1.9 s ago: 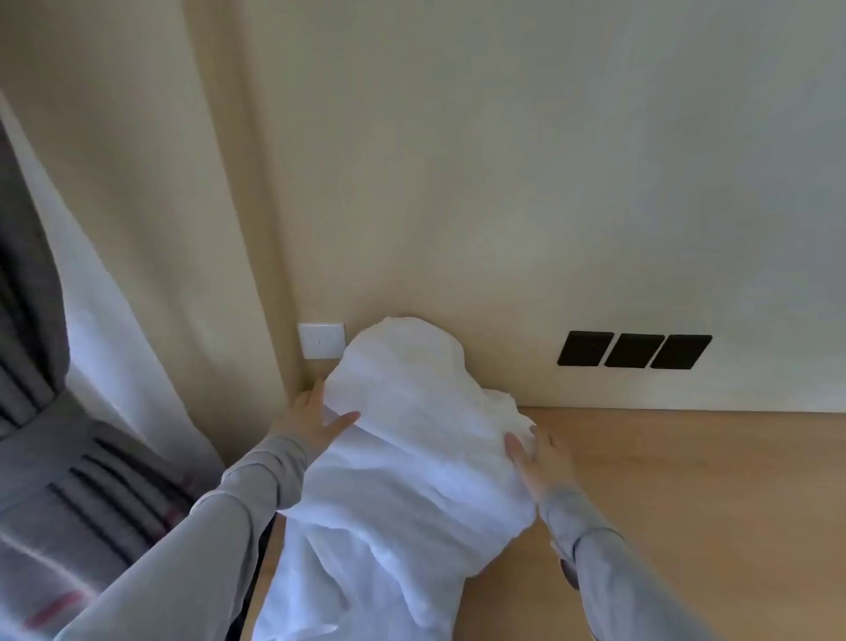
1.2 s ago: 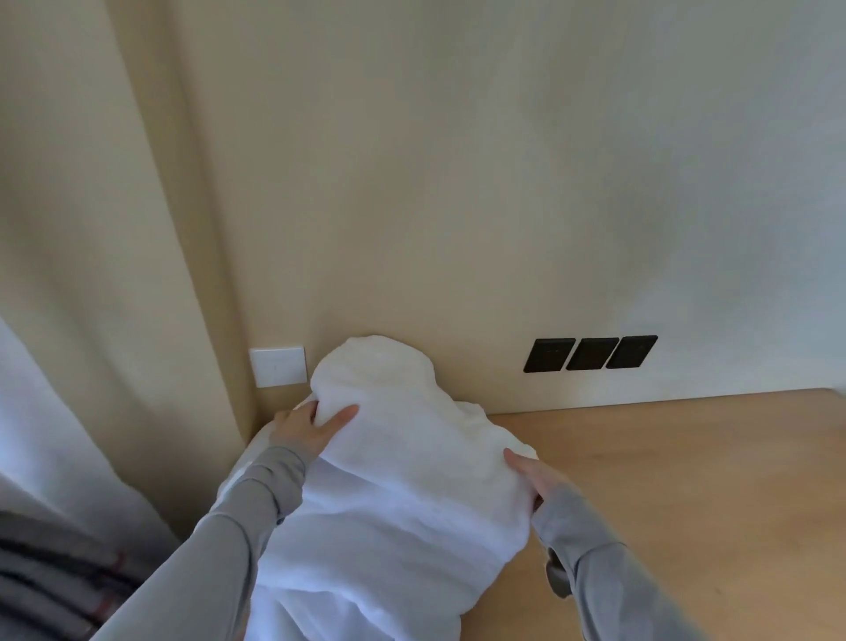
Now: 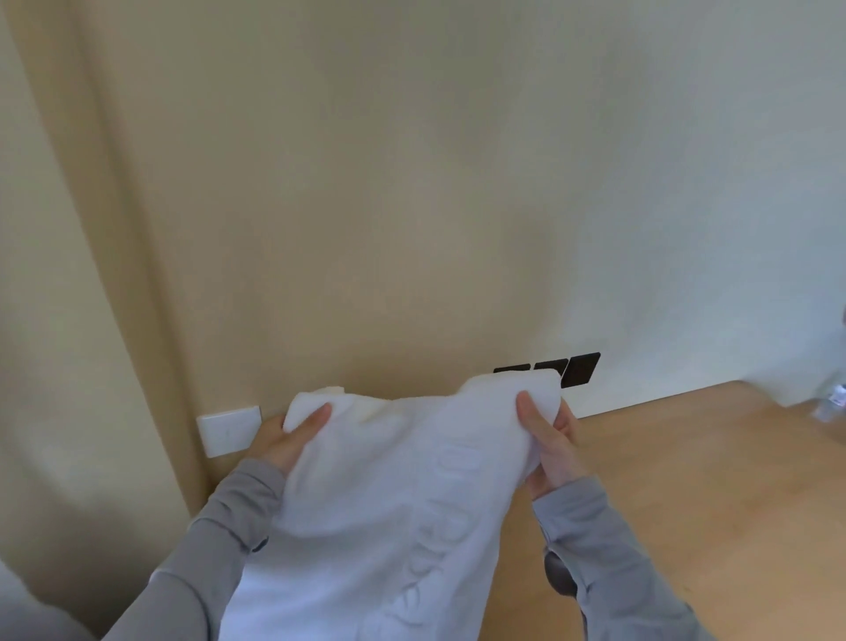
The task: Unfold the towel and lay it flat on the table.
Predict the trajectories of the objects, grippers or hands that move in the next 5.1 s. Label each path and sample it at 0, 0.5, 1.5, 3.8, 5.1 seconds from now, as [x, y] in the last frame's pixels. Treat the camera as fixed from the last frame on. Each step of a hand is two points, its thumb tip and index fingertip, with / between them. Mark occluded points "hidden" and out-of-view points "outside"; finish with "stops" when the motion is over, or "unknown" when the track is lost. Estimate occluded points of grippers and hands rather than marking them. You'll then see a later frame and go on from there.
white hotel towel with embossed logo: [390, 522] [487, 499] [813, 478] [698, 520] [714, 481]
left hand: [329, 404]/[316, 412] [405, 332]/[394, 344] [711, 297]/[701, 328] [604, 553]/[560, 573] [606, 471]/[586, 478]
right hand: [516, 396]/[507, 383] [649, 391]/[642, 384] outside [778, 508]/[782, 489] [597, 481]/[614, 485]

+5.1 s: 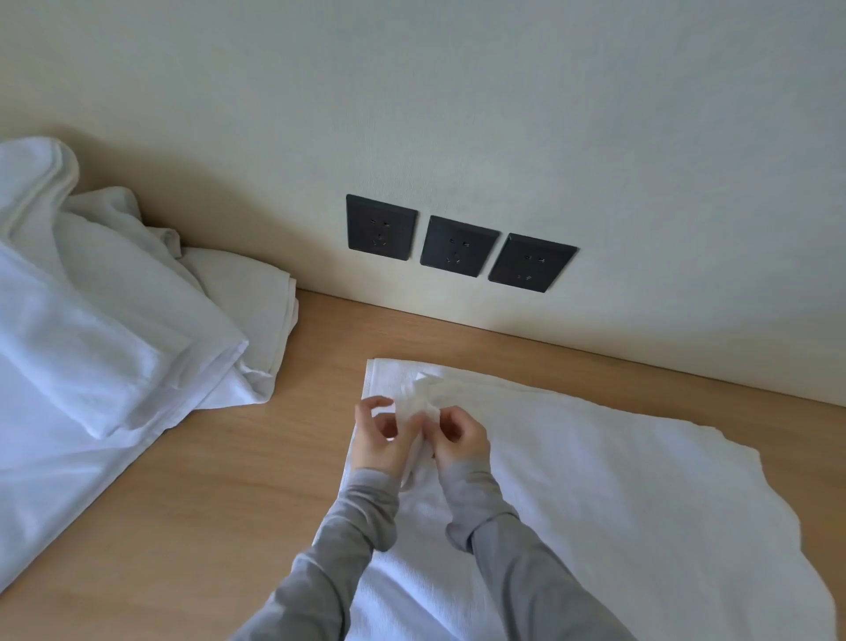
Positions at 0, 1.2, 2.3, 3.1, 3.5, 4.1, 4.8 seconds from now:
white hotel towel with embossed logo: [582, 522] [576, 538] [624, 485] [607, 609] [627, 619] stops
left hand: [425, 412]/[401, 405] [437, 436]/[449, 431] [447, 389]/[420, 399] [524, 459]/[522, 502] [537, 469]/[532, 483] [525, 466]/[521, 494] [534, 507]/[536, 488]
right hand: [424, 417]/[431, 434] [449, 408]/[444, 430] [467, 404]/[458, 401] [546, 471]/[548, 466] [571, 487]/[568, 490] [552, 481]/[560, 486] [541, 470]/[551, 467]

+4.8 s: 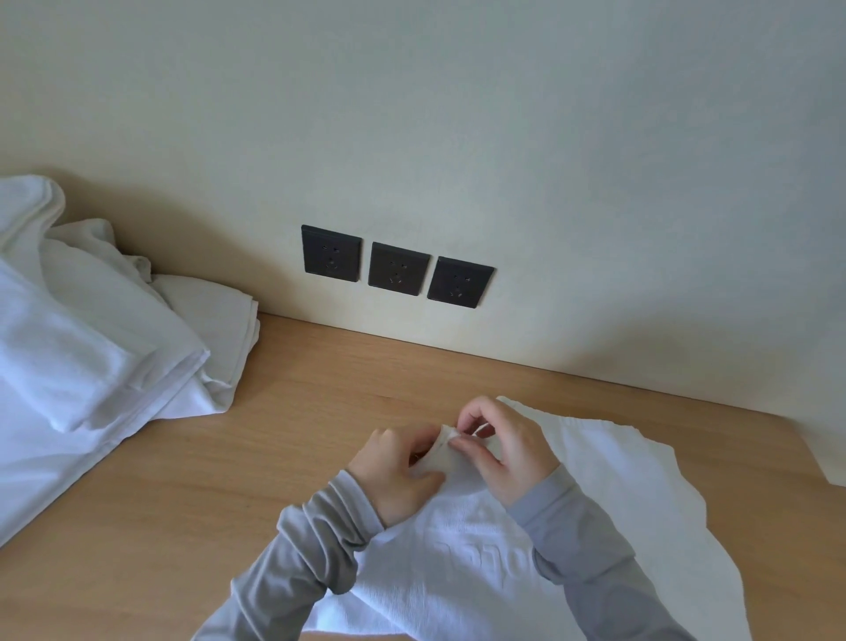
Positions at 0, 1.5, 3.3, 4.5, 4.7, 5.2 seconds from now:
white hotel towel with embossed logo: [516, 549] [629, 492] hidden [753, 189] [778, 168] [750, 149]
left hand: [444, 462]/[450, 451] [486, 439]/[485, 381] unknown
right hand: [451, 433]/[459, 430] outside unknown

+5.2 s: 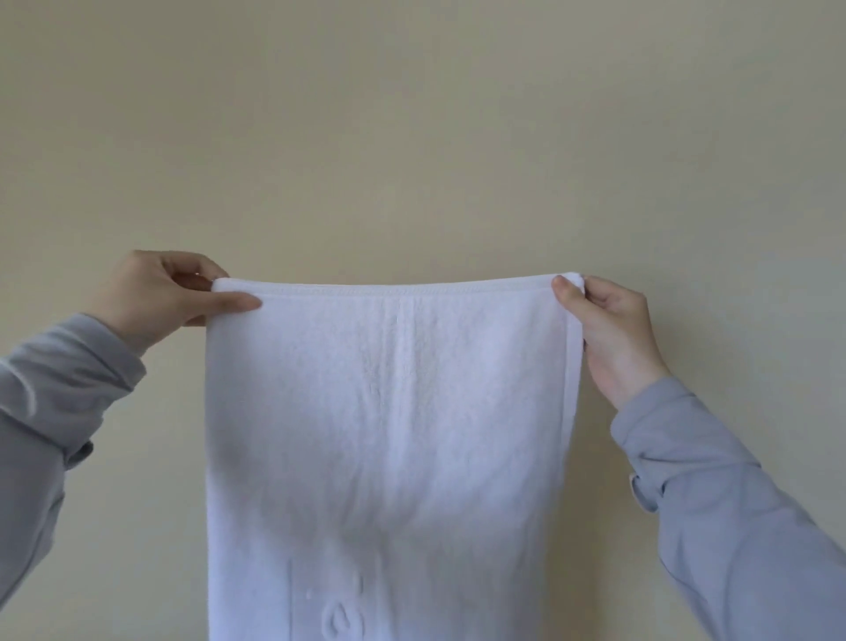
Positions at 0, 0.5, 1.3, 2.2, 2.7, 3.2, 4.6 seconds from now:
white hotel towel with embossed logo: [386, 555] [417, 542] [671, 567] outside outside stops
left hand: [254, 299]/[231, 290] [253, 276]/[243, 275] [474, 377]/[414, 382] outside outside outside outside
right hand: [554, 278]/[563, 313] [585, 262]/[604, 301] [687, 209]/[710, 238] outside outside outside outside

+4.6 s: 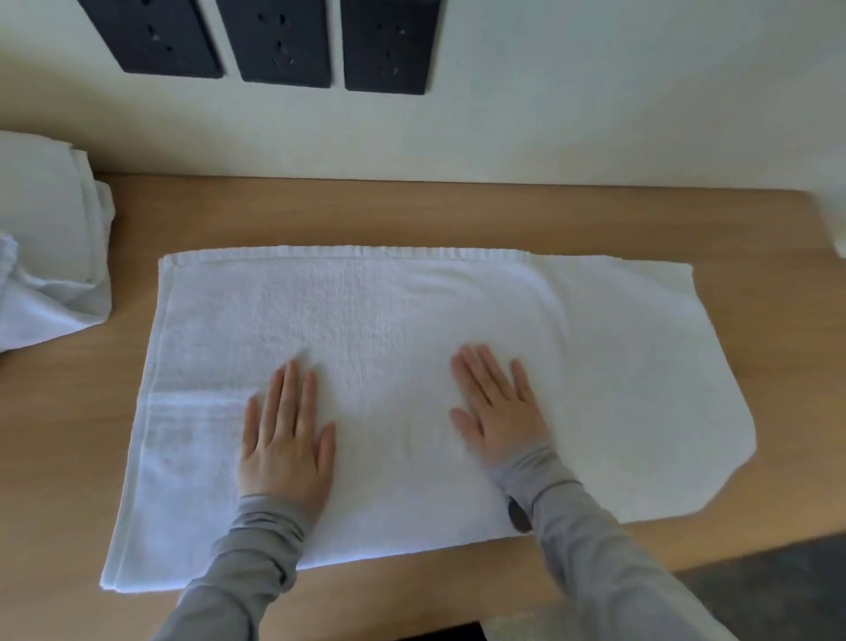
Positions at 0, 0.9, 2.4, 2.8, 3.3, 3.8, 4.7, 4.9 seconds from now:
white hotel towel with embossed logo: [430, 403] [414, 389] [434, 393] [409, 395] stops
left hand: [325, 423]/[303, 374] [585, 404]/[542, 356] [578, 396]/[540, 354] stops
right hand: [458, 406]/[461, 358] [727, 396]/[721, 398] [726, 398]/[737, 389] [674, 263]/[670, 256] [566, 373]/[545, 342] [563, 362]/[556, 319] [736, 422]/[748, 394] [634, 450]/[634, 402]

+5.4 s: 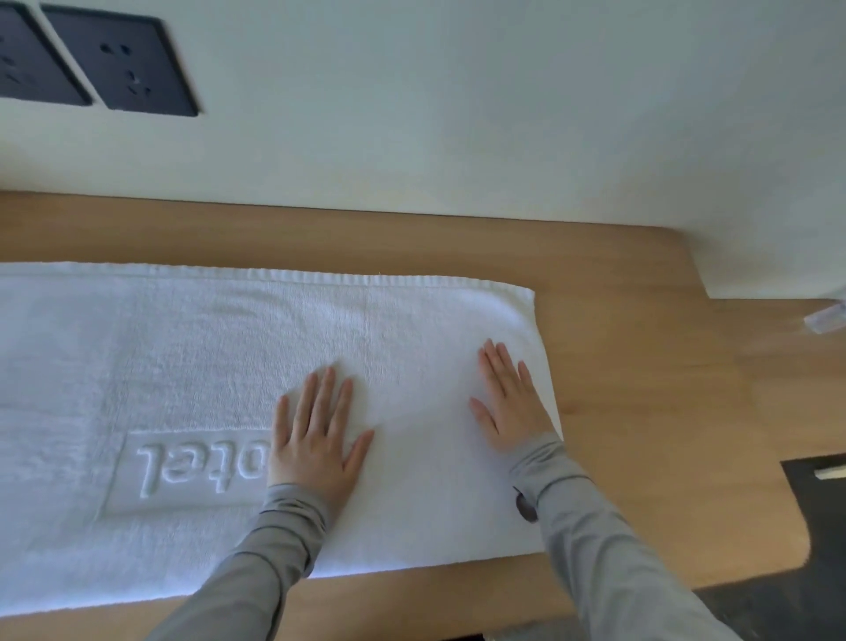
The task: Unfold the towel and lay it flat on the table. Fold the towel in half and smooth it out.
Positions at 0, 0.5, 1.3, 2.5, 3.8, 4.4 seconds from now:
white hotel towel with embossed logo: [218, 420] [218, 420] [277, 413] [173, 391] [169, 430] [175, 410]
left hand: [365, 429]/[342, 384] [374, 442]/[326, 418] [524, 515]/[541, 532] outside outside outside
right hand: [472, 391]/[485, 346] [505, 308]/[496, 273] [500, 295]/[503, 266] [120, 182]/[61, 145] outside outside

